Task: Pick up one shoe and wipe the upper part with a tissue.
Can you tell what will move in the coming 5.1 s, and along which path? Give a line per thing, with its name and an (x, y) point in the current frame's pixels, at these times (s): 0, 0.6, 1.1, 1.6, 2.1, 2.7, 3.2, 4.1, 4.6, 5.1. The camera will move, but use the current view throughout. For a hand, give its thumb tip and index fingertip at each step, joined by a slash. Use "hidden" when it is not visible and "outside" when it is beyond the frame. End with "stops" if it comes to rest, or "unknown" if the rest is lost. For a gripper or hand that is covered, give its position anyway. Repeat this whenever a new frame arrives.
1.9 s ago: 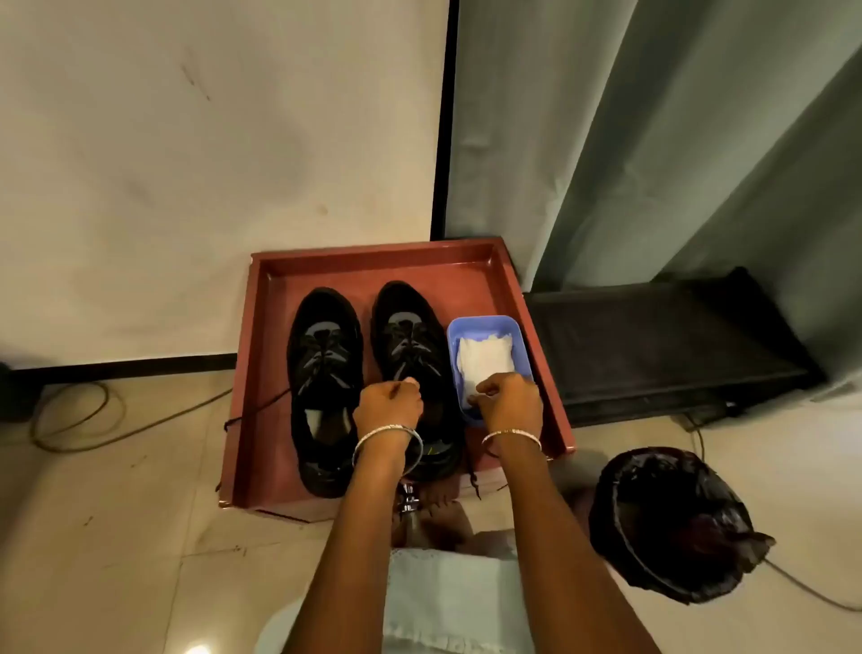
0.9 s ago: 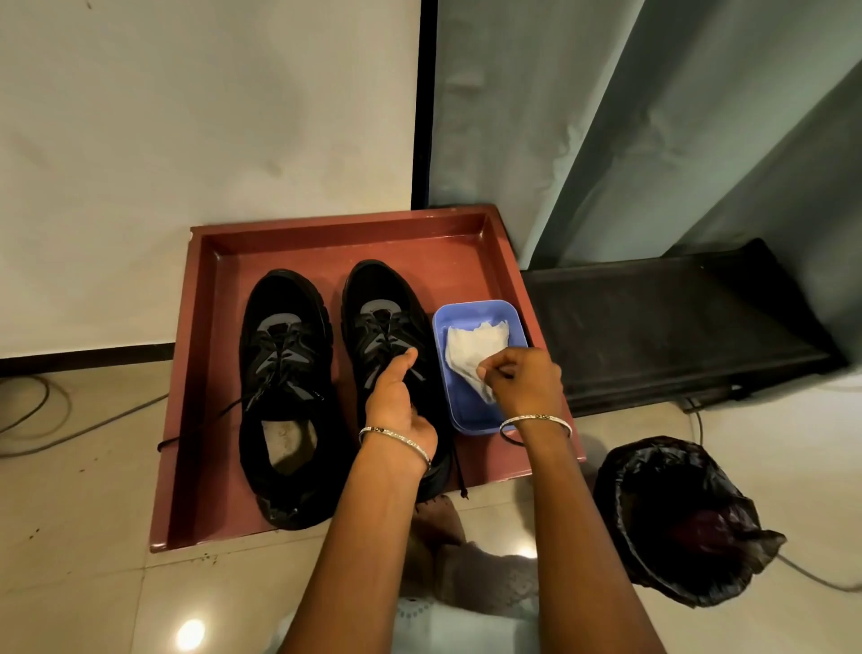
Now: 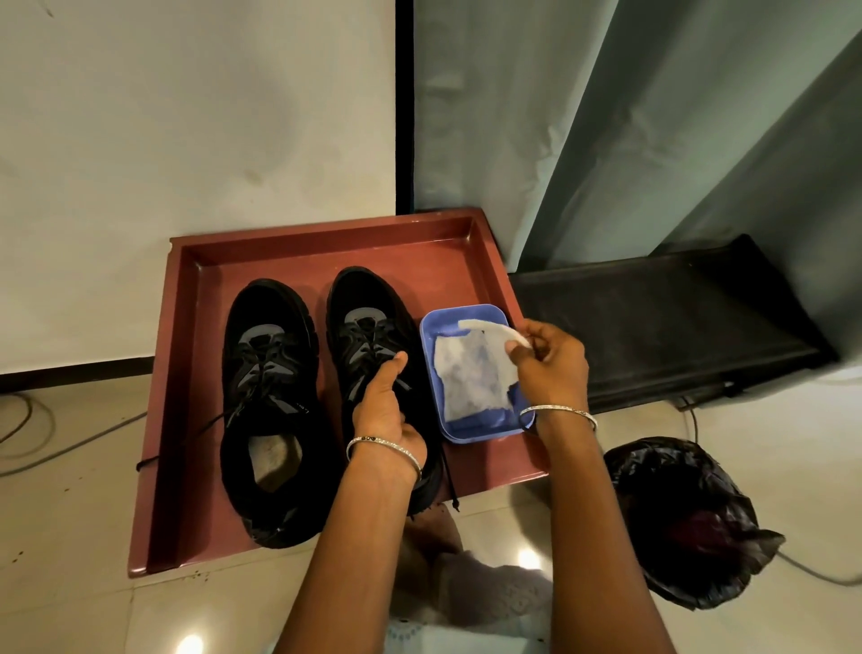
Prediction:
black sneaker: (377, 371) (379, 369) (377, 536) hidden hidden hidden hidden hidden hidden hidden
white tissue: (501, 334) (540, 375) outside hidden hidden hidden hidden hidden hidden hidden
left hand: (414, 352)/(414, 360) (372, 374)/(394, 360) unknown
right hand: (508, 340)/(510, 329) (566, 332)/(525, 353) outside unknown

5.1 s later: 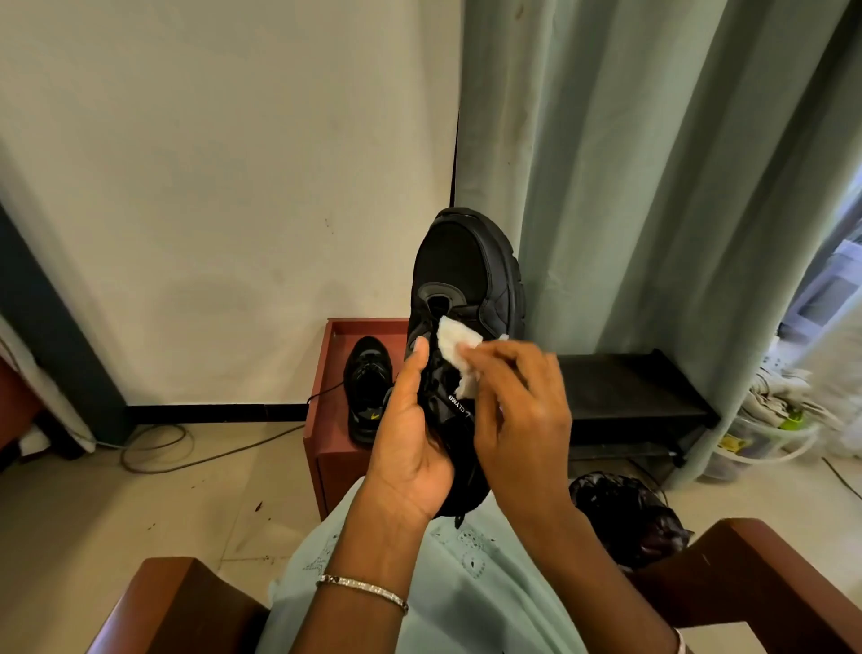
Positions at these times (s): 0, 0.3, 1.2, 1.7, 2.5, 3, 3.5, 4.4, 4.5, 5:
black sneaker: (461, 353) (448, 352) (444, 350) (442, 354) (452, 357) (457, 370) (457, 379) (464, 366) stops
white tissue: (461, 345) (435, 406) (428, 420) (430, 414) (441, 385) (465, 370) (484, 355) (442, 408) (461, 369) (439, 391)
left hand: (429, 346)/(482, 349) (411, 344)/(469, 350) (409, 339)/(463, 348) (406, 339)/(458, 345) (419, 347)/(475, 363) (442, 349)/(479, 366) (454, 357)/(479, 367) (432, 349)/(470, 361) (434, 350)/(476, 357) (431, 351)/(479, 362)
right hand: (486, 368)/(476, 347) (470, 417)/(455, 399) (450, 440)/(436, 414) (466, 430)/(447, 411) (475, 392)/(461, 379) (482, 378)/(479, 361) (501, 370)/(501, 351) (460, 418)/(454, 392) (480, 381)/(478, 362) (450, 399)/(452, 382)

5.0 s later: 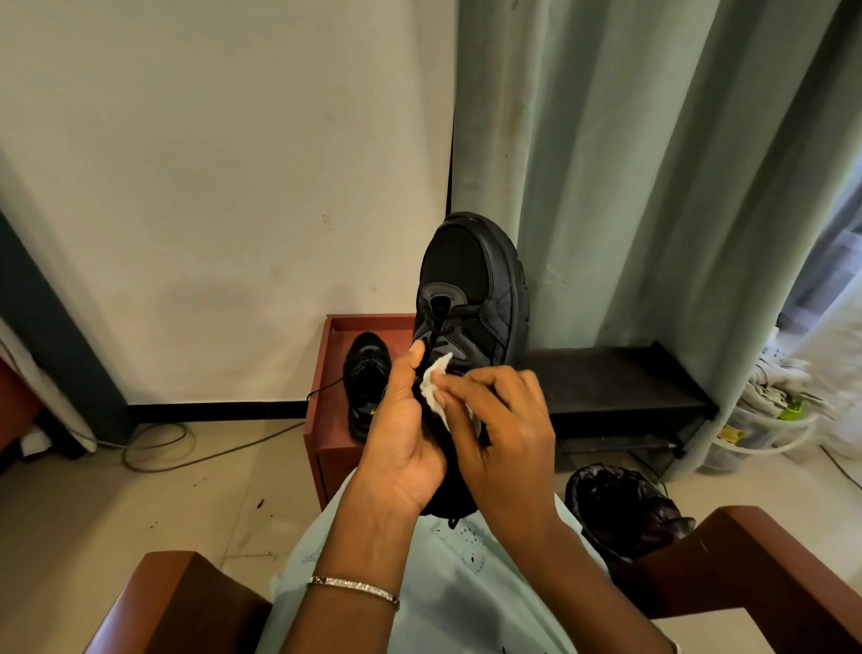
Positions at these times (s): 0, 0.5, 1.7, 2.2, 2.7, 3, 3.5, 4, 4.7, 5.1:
black sneaker: (463, 355) (464, 360) (435, 364) (430, 364) (442, 365) (452, 359) (452, 363) (456, 371) (454, 366) (465, 371)
white tissue: (436, 383) (454, 372) (444, 442) (442, 447) (463, 440) (480, 347) (492, 373) (492, 405) (495, 360) (518, 341)
left hand: (428, 343)/(476, 354) (432, 340)/(478, 350) (395, 342)/(454, 345) (392, 340)/(438, 336) (403, 341)/(443, 335) (414, 338)/(458, 334) (413, 341)/(458, 338) (417, 346)/(461, 347) (417, 341)/(457, 342) (434, 344)/(464, 352)
right hand: (447, 390)/(449, 374) (468, 384)/(472, 370) (457, 445)/(448, 435) (458, 454)/(445, 446) (474, 437)/(464, 431) (494, 348)/(491, 337) (502, 365)/(497, 355) (499, 393)/(490, 382) (512, 363)/(511, 352) (531, 339)/(532, 329)

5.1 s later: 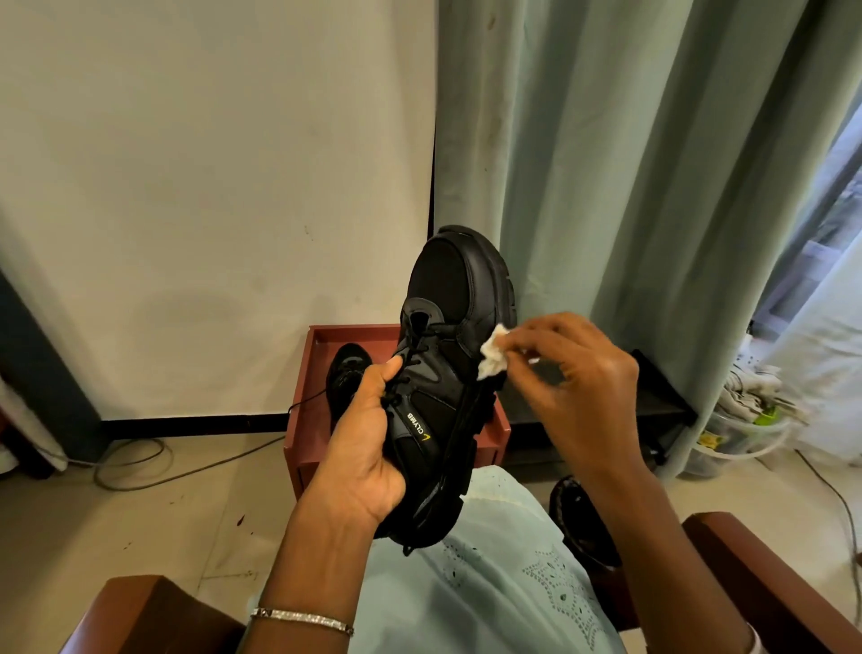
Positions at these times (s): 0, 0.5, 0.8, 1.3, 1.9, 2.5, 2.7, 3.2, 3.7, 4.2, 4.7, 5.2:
white tissue: (493, 353) (486, 376) (474, 372) (469, 365) (443, 391) (457, 375) (470, 356) (466, 365) (473, 371) (472, 372) (487, 359) (501, 322)
left hand: (410, 357)/(441, 364) (413, 369)/(439, 375) (412, 371)/(439, 376) (419, 376)/(443, 371) (428, 378)/(462, 373) (424, 364)/(452, 373) (429, 367)/(450, 370) (432, 372)/(450, 377) (429, 374)/(450, 380) (429, 375)/(451, 382) (420, 373)/(445, 381) (415, 373)/(440, 379)
right hand: (506, 351)/(506, 341) (497, 365)/(495, 354) (492, 373)/(482, 364) (492, 370)/(483, 356) (458, 397)/(451, 383) (474, 384)/(472, 367) (491, 365)/(491, 348) (483, 379)/(479, 363) (492, 390)/(490, 372) (495, 390)/(492, 372) (508, 379)/(504, 362) (521, 333)/(525, 314)

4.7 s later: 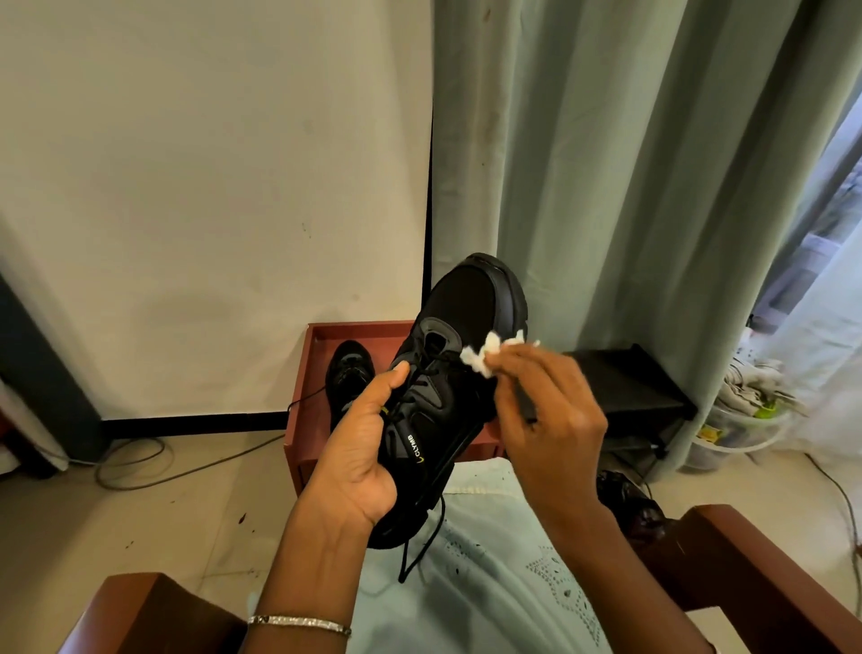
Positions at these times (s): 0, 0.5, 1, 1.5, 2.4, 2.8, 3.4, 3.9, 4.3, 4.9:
black sneaker: (436, 392) (439, 391) (439, 395) (437, 392) (433, 395) (439, 401) (434, 400) (427, 399) (423, 402) (411, 404)
white tissue: (485, 353) (499, 315) (500, 337) (487, 365) (489, 359) (522, 315) (527, 309) (535, 318) (516, 364) (480, 381)
left hand: (418, 368)/(443, 376) (413, 368)/(438, 374) (413, 369)/(439, 374) (412, 370)/(438, 377) (407, 374)/(429, 382) (422, 379)/(440, 387) (427, 380)/(441, 389) (419, 380)/(429, 383) (414, 382)/(422, 382) (420, 391)/(427, 386)
right hand: (506, 373)/(503, 356) (519, 326)/(523, 307) (521, 343)/(518, 328) (508, 374)/(504, 358) (511, 374)/(509, 356) (541, 320)/(540, 304) (547, 315)/(548, 295) (551, 313)/(550, 301) (529, 374)/(534, 349) (496, 387)/(494, 365)

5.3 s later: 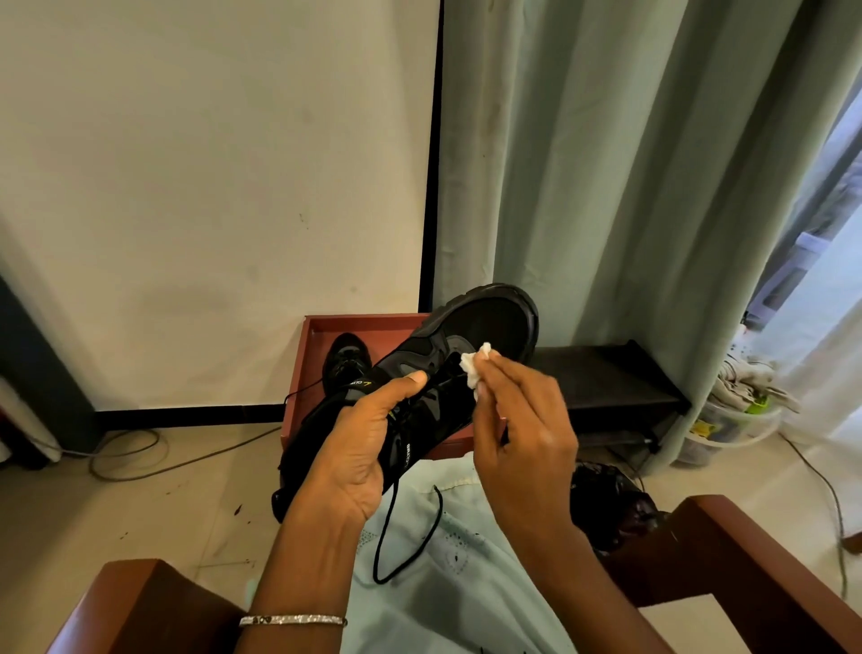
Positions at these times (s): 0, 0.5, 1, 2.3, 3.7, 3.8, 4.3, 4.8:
black sneaker: (411, 394) (405, 392) (418, 398) (409, 393) (394, 387) (394, 389) (397, 397) (402, 397)
left hand: (429, 380)/(435, 373) (399, 343)/(424, 365) (438, 368)/(441, 372) (451, 370)/(446, 361) (422, 356)/(419, 351) (422, 358)/(418, 356) (436, 366)/(431, 363) (446, 371)/(441, 372)
right hand: (487, 387)/(489, 358) (479, 387)/(479, 363) (484, 364)/(485, 355) (503, 354)/(503, 343) (484, 371)/(484, 354) (485, 378)/(483, 362) (476, 368)/(474, 350) (501, 365)/(495, 351)

